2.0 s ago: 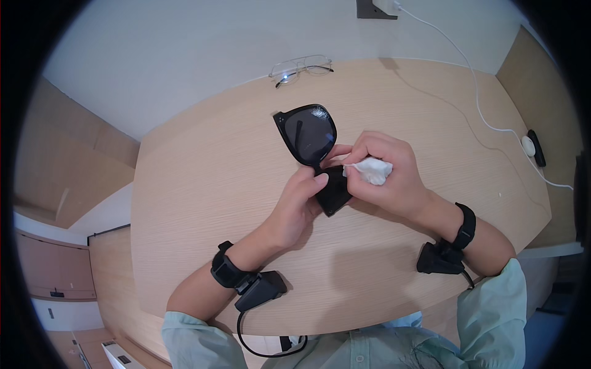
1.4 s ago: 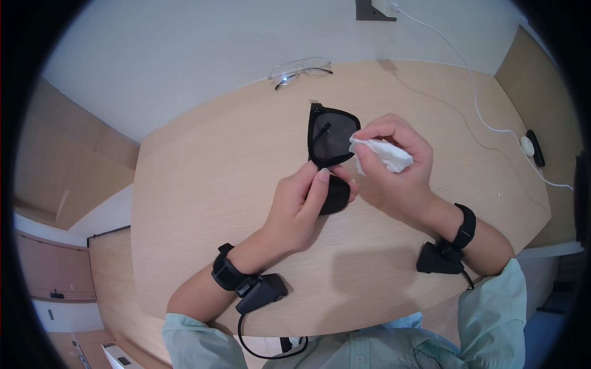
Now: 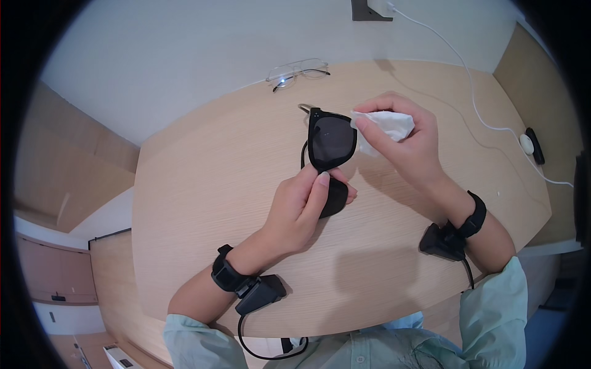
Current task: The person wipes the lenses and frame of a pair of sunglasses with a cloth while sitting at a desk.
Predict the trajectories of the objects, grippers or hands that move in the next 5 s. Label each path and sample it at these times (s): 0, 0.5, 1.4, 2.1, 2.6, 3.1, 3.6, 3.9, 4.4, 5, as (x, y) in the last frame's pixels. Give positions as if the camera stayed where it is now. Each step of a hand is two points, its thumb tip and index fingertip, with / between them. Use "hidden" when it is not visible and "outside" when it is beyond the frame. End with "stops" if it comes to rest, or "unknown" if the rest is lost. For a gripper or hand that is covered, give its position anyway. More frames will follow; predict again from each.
black sunglasses: (325, 167) (325, 168) (331, 170) (330, 147) (329, 150) (330, 169) stops
white wiping cloth: (386, 127) (371, 154) (369, 137) (348, 185) (351, 186) (370, 160) (371, 177) (393, 125) (376, 145) (382, 155)
left hand: (322, 172)/(340, 181) (323, 175)/(342, 182) (328, 174)/(344, 183) (330, 183)/(334, 180) (329, 182)/(338, 173) (329, 178)/(345, 184) stops
right hand: (360, 121)/(358, 117) (350, 153)/(350, 141) (368, 145)/(352, 122) (347, 182)/(328, 169) (350, 180)/(338, 168) (357, 156)/(354, 139) (356, 167)/(369, 160) (373, 126)/(371, 108) (364, 145)/(361, 131) (373, 155)/(376, 147)

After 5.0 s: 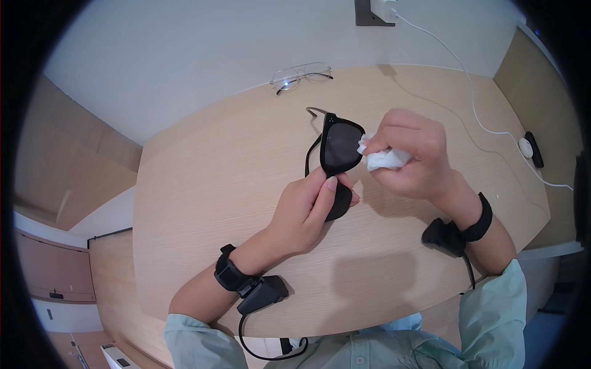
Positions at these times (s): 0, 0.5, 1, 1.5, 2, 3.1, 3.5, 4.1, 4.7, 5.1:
black sunglasses: (333, 172) (326, 169) (316, 157) (331, 168) (334, 170) (339, 179) (333, 158) (355, 186) (354, 186) (343, 181)
white wiping cloth: (384, 159) (383, 132) (371, 144) (390, 136) (383, 147) (338, 157) (333, 177) (418, 106) (385, 150) (379, 160)
left hand: (331, 178)/(346, 185) (327, 175)/(346, 185) (311, 161)/(338, 170) (326, 171)/(347, 179) (332, 175)/(349, 185) (341, 191)/(348, 188) (337, 190)/(342, 181) (333, 187)/(343, 173) (337, 187)/(341, 176) (331, 179)/(344, 164)
right hand: (375, 158)/(378, 151) (388, 122)/(370, 115) (377, 130)/(347, 126) (371, 138)/(387, 96) (360, 149)/(351, 123) (354, 182)/(352, 160) (345, 187)/(341, 182) (407, 93)/(406, 84) (369, 171)/(364, 161) (362, 181)/(357, 177)

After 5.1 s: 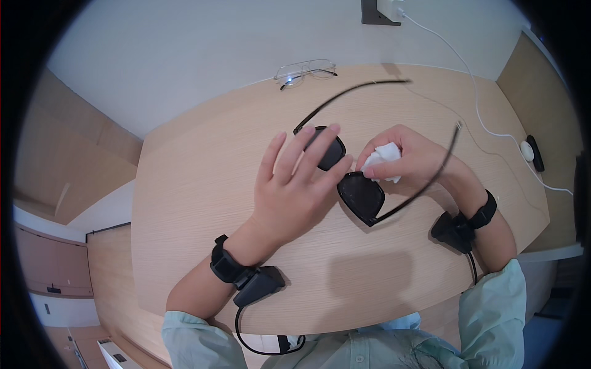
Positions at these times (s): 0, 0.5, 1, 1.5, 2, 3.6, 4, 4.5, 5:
black sunglasses: (345, 178) (328, 150) (321, 153) (318, 152) (321, 154) (324, 150) (318, 152) stops
white wiping cloth: (382, 158) (383, 146) (375, 152) (351, 168) (346, 186) (347, 181) (356, 176) (374, 158) (356, 182)
left hand: (334, 176)/(347, 161) (302, 146)/(310, 146) (311, 143)/(341, 147) (315, 151)/(335, 150) (322, 156)/(342, 149) (321, 153)/(339, 145) (315, 151)/(335, 142) stops
right hand: (365, 178)/(360, 174) (360, 154)/(355, 149) (354, 155)/(348, 148) (347, 172)/(337, 156) (343, 190)/(335, 176) (347, 185)/(337, 175) (351, 186)/(348, 172) (358, 169)/(359, 161) (352, 188)/(345, 179)

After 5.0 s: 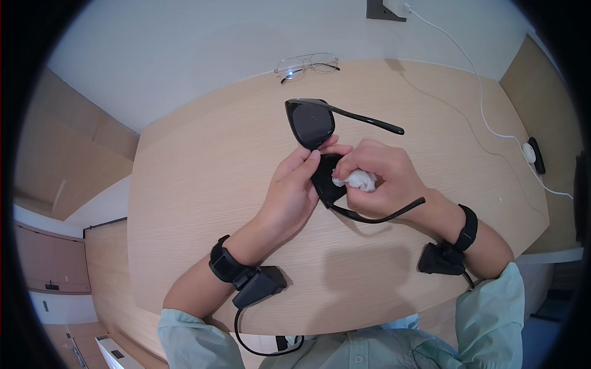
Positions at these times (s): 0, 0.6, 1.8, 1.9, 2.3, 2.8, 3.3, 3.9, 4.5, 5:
black sunglasses: (316, 148) (315, 148) (316, 148) (317, 147) (317, 147) (345, 166) (336, 170) (339, 166) (338, 167) (332, 164)
white wiping cloth: (358, 180) (341, 186) (364, 179) (362, 173) (366, 191) (378, 143) (364, 162) (377, 143) (368, 160) (380, 157)
left hand: (315, 148)/(335, 137) (315, 147)/(332, 138) (317, 148)/(337, 138) (317, 147)/(337, 139) (318, 148)/(339, 141) (338, 160)/(357, 177) (334, 156)/(354, 184) (331, 155)/(354, 167) (329, 153)/(350, 177) (323, 151)/(346, 172)
right hand: (354, 185)/(347, 176) (345, 190)/(334, 179) (358, 185)/(350, 181) (357, 177)/(349, 171) (359, 190)/(355, 186) (369, 144)/(367, 131) (350, 167)/(349, 159) (367, 144)/(365, 135) (358, 164)/(350, 156) (370, 152)/(364, 152)

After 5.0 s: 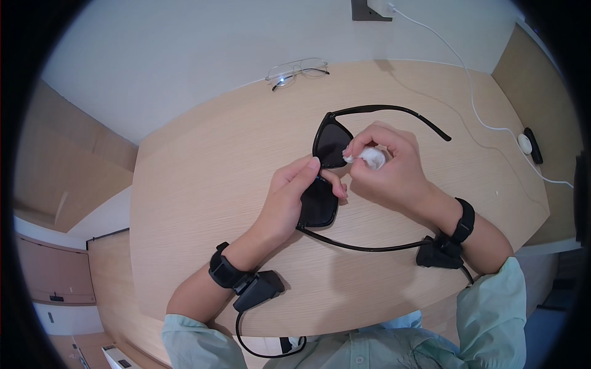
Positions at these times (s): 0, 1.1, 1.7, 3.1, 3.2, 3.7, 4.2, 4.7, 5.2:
white wiping cloth: (370, 158) (379, 143) (367, 163) (381, 144) (378, 147) (380, 138) (366, 159) (370, 150) (367, 162)
right hand: (360, 153)/(354, 154) (367, 141)/(364, 133) (353, 167)/(351, 160) (363, 145)/(363, 145) (362, 147)/(362, 147) (365, 145)/(360, 139) (355, 162)/(348, 159) (361, 148)/(352, 145) (355, 166)/(351, 163)

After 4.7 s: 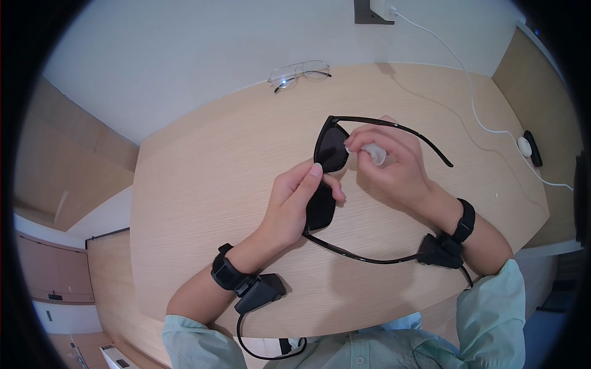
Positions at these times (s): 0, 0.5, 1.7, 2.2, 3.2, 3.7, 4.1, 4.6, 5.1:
black sunglasses: (325, 171) (327, 174) (318, 166) (319, 167) (328, 173) (286, 148) (268, 151) (276, 137) (317, 139)
white wiping cloth: (372, 153) (369, 164) (373, 148) (370, 154) (373, 146) (377, 148) (383, 141) (353, 167) (376, 156)
left hand: (315, 161)/(335, 183) (317, 164)/(340, 182) (309, 158)/(333, 176) (311, 158)/(333, 177) (319, 163)/(339, 184) (275, 151)/(299, 129) (250, 139)/(260, 127) (269, 127)/(280, 114) (315, 174)/(309, 124)
right hand: (364, 151)/(355, 148) (357, 168)/(353, 166) (360, 148)/(358, 142) (357, 157)/(354, 148) (360, 142)/(367, 111) (363, 141)/(367, 113) (368, 131)/(372, 112) (351, 170)/(340, 161) (365, 159)/(358, 151)

